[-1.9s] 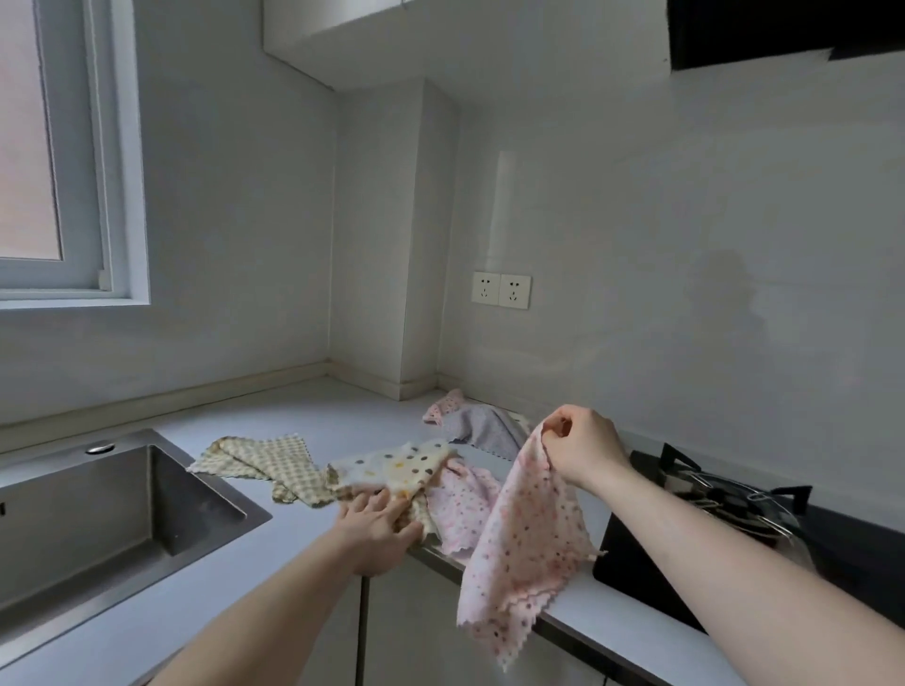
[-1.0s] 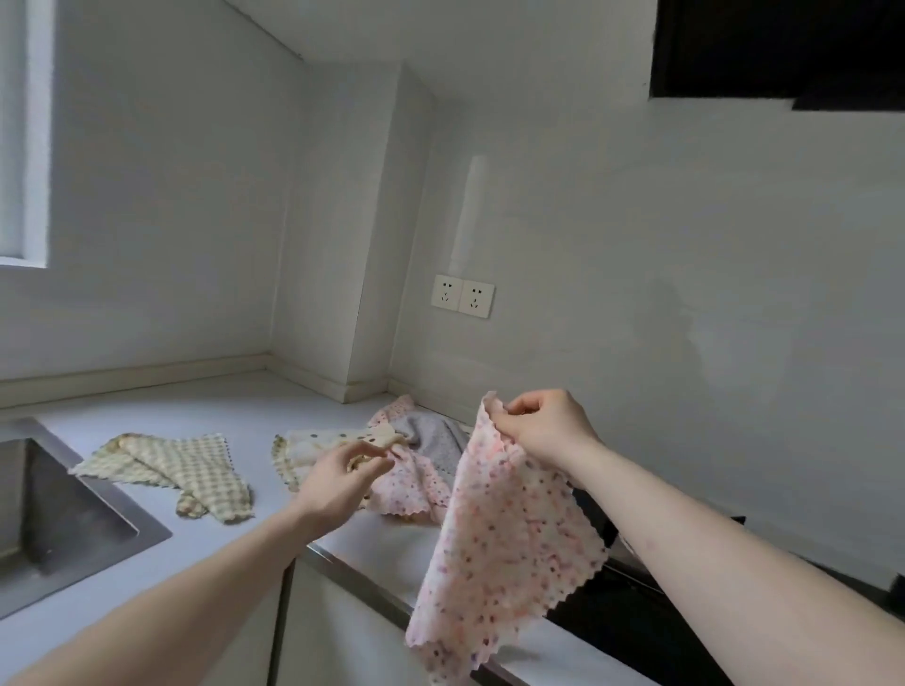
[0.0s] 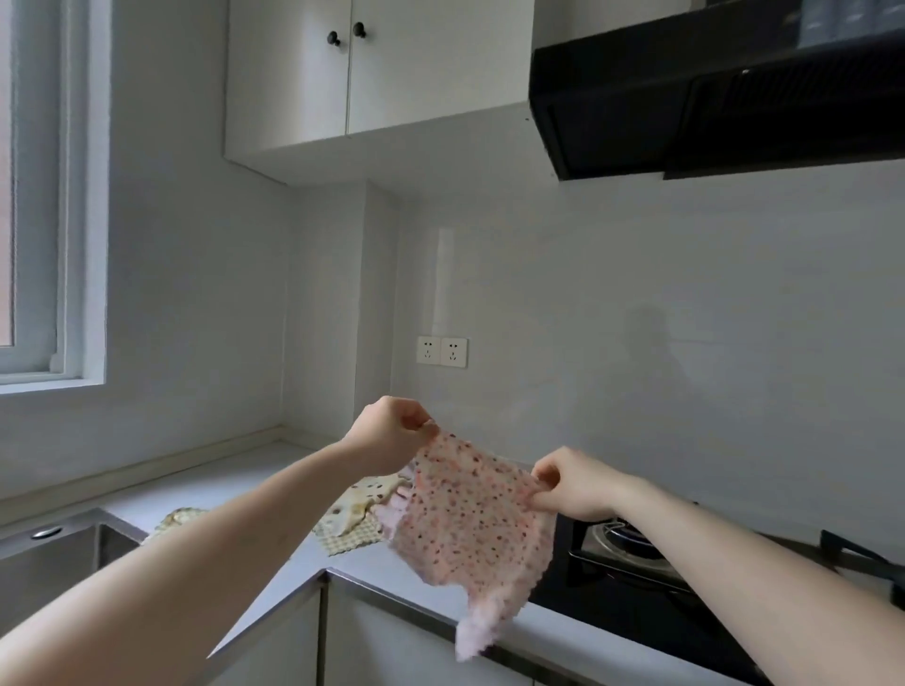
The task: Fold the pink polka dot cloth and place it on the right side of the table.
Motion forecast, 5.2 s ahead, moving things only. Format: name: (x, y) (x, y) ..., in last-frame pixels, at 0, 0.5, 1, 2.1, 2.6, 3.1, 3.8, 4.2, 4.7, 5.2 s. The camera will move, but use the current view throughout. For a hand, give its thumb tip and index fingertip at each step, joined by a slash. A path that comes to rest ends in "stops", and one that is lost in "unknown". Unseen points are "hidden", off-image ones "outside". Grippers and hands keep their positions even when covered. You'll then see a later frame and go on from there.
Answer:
pink polka dot cloth: (474, 526) (495, 572) (509, 487) (514, 593) (509, 601) (520, 597) (510, 588) (481, 601) (484, 597) (484, 587)
left hand: (436, 424)/(432, 435) (416, 455)/(410, 467) (434, 440)/(431, 451) (434, 561)/(433, 571) (445, 569)/(441, 566) (448, 563)/(439, 565) (470, 586)/(445, 558) (432, 569)/(445, 561) (458, 569)/(447, 562) (460, 564)/(449, 567)
right hand: (523, 502)/(548, 498) (548, 495)/(581, 499) (582, 469)/(575, 473) (571, 560)/(574, 550) (555, 569)/(567, 566) (568, 567)/(577, 563) (523, 530)/(526, 522) (468, 570)/(469, 553) (503, 563)/(514, 557) (503, 569)/(506, 547)

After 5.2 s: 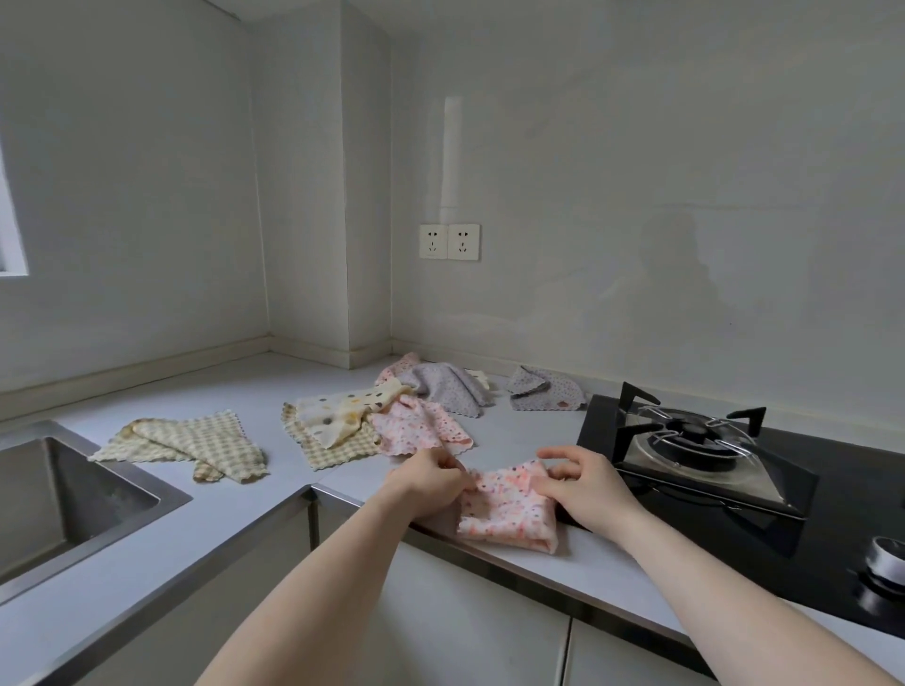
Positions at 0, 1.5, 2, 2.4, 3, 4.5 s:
pink polka dot cloth: (506, 506) (501, 480) (507, 480) (510, 482) (501, 457) hidden
left hand: (476, 480)/(462, 483) (467, 456)/(467, 475) (478, 465)/(469, 443) (475, 471)/(460, 464) (489, 457)/(471, 459) unknown
right hand: (531, 486)/(533, 460) (529, 487)/(536, 496) (528, 474)/(544, 472) (527, 483)/(539, 480) (534, 481)/(523, 461) unknown

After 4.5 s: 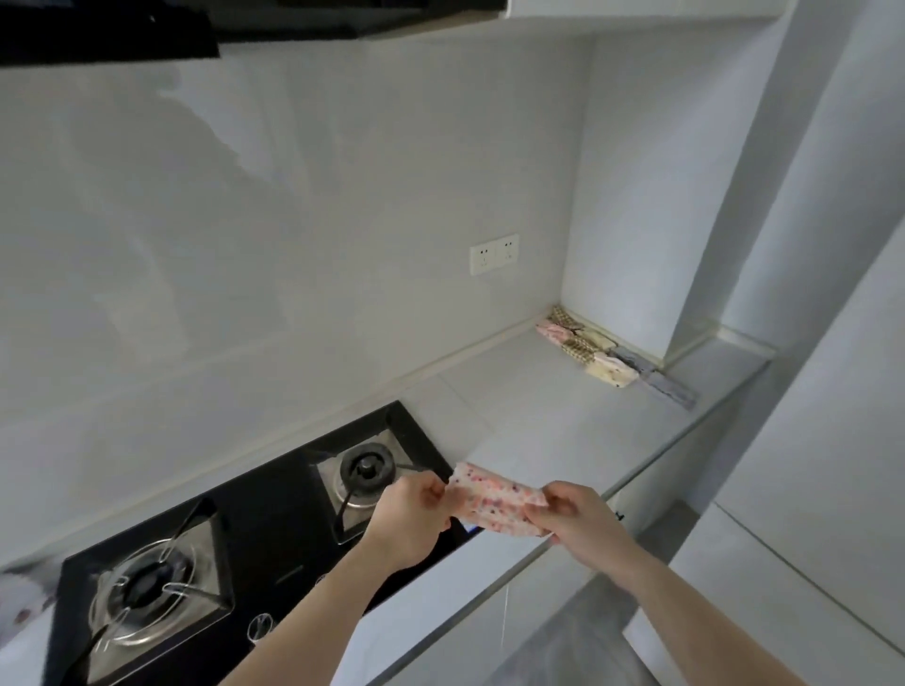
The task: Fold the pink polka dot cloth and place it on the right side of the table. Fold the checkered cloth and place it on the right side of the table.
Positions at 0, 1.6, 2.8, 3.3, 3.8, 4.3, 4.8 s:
pink polka dot cloth: (496, 501) (645, 390) hidden hidden hidden hidden hidden
left hand: (460, 485)/(451, 513) (533, 375)/(535, 376) outside outside outside outside outside
right hand: (526, 511)/(535, 518) (643, 388)/(641, 394) (347, 608)/(323, 587) outside outside outside outside

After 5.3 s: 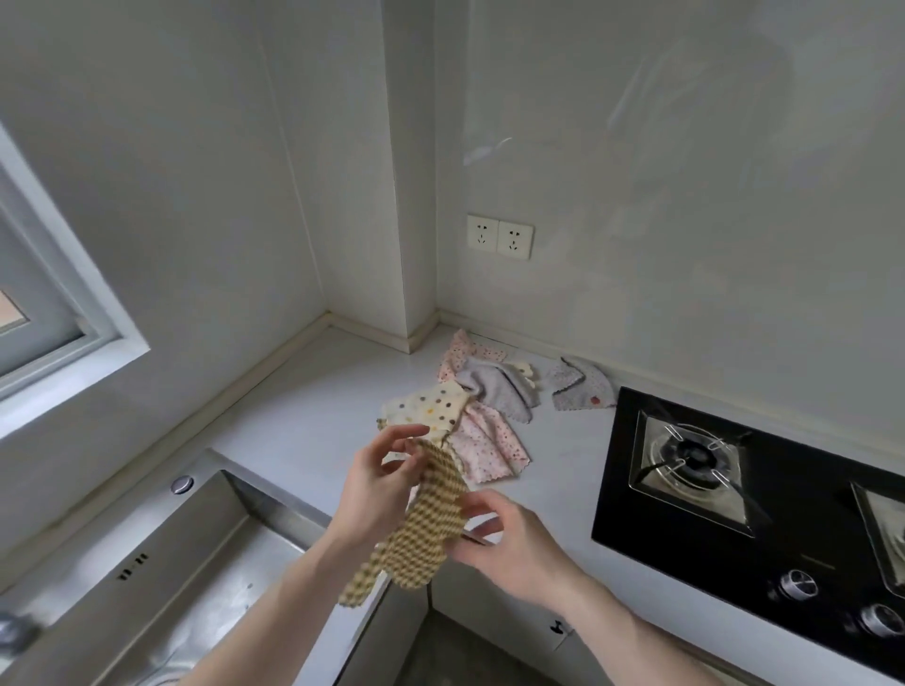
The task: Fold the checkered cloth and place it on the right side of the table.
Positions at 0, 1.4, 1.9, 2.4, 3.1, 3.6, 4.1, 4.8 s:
green checkered cloth: (417, 523) (515, 558) (583, 449) (580, 512) (572, 517) stops
left hand: (419, 446)/(428, 432) (463, 483)/(461, 486) (541, 401)/(540, 399) (539, 519)/(539, 523) (522, 473)/(521, 478) (525, 476)/(535, 460) (520, 511)/(540, 494) (504, 514)/(529, 499)
right hand: (444, 537)/(456, 502) (591, 552)/(585, 554) (661, 451)/(656, 443) (647, 547)/(650, 556) (621, 494)/(624, 499) (621, 497)/(637, 493) (619, 511)/(620, 517) (612, 510)/(613, 515)

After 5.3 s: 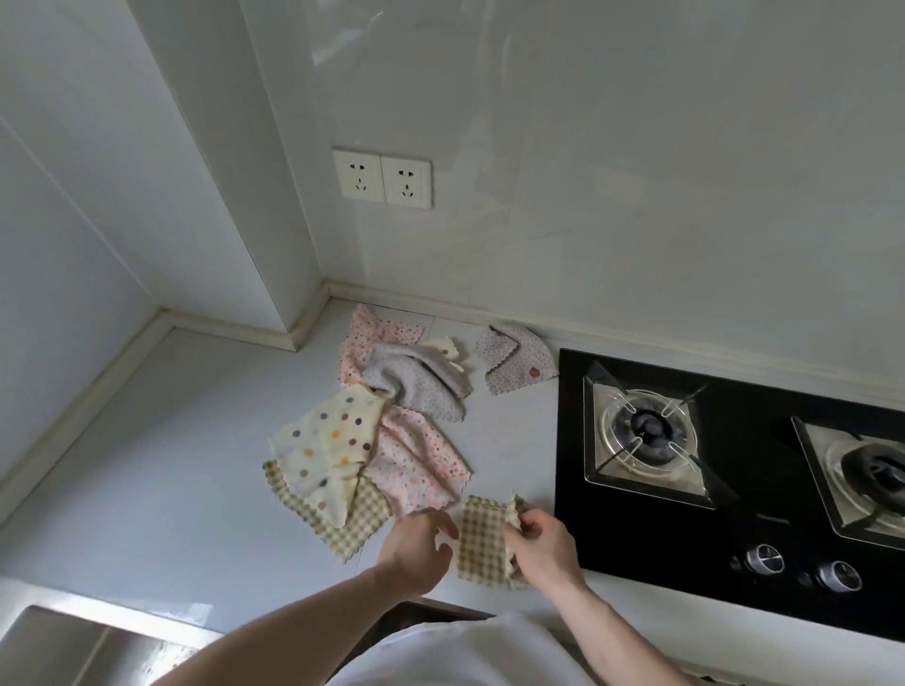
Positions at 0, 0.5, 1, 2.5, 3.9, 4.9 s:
green checkered cloth: (492, 540) (497, 540) (496, 549) (518, 544) outside outside
left hand: (442, 540)/(460, 534) (466, 528)/(473, 501) (478, 520)/(486, 516) (497, 546)/(496, 537) outside outside
right hand: (506, 527)/(512, 535) (522, 557)/(511, 547) (546, 559)/(545, 549) (540, 573)/(545, 566) outside outside

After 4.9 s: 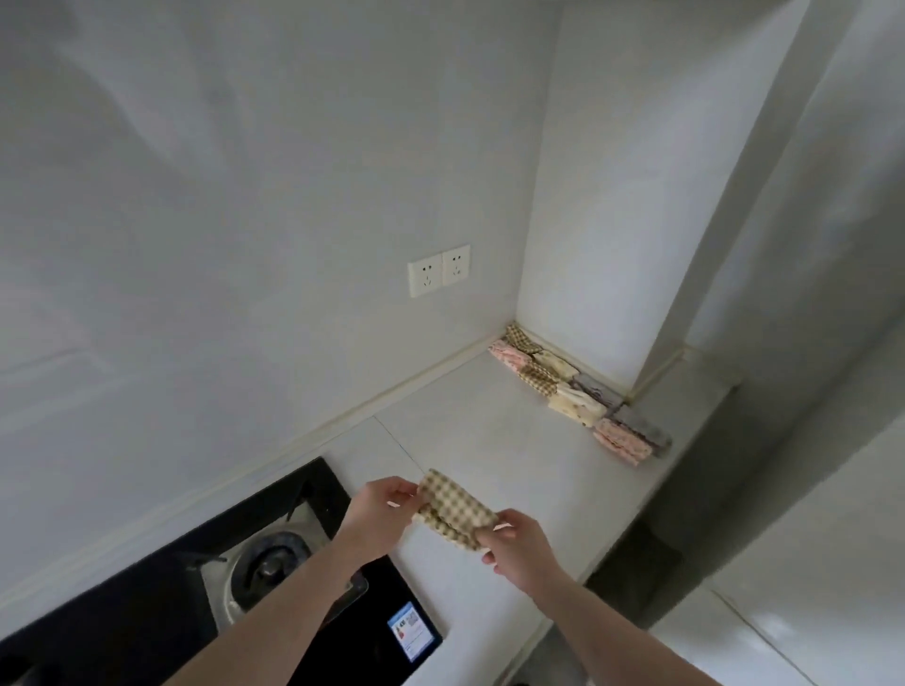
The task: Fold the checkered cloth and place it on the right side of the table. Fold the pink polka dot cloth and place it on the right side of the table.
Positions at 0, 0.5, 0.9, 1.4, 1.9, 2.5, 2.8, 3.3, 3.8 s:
green checkered cloth: (455, 511) (510, 438) (536, 448) (522, 407) (501, 371) (497, 366) (497, 366) hidden hidden
left hand: (426, 491)/(426, 493) (438, 474)/(444, 468) (435, 481)/(442, 477) (450, 453)/(456, 448) (438, 432)/(443, 427) (435, 474)/(438, 467) (413, 536)/(413, 522) outside unknown
right hand: (480, 537)/(484, 536) (527, 462)/(527, 464) (547, 467)/(544, 470) (537, 427)/(537, 422) (515, 389)/(511, 384) (506, 410)/(504, 413) (446, 471)/(436, 461) outside outside

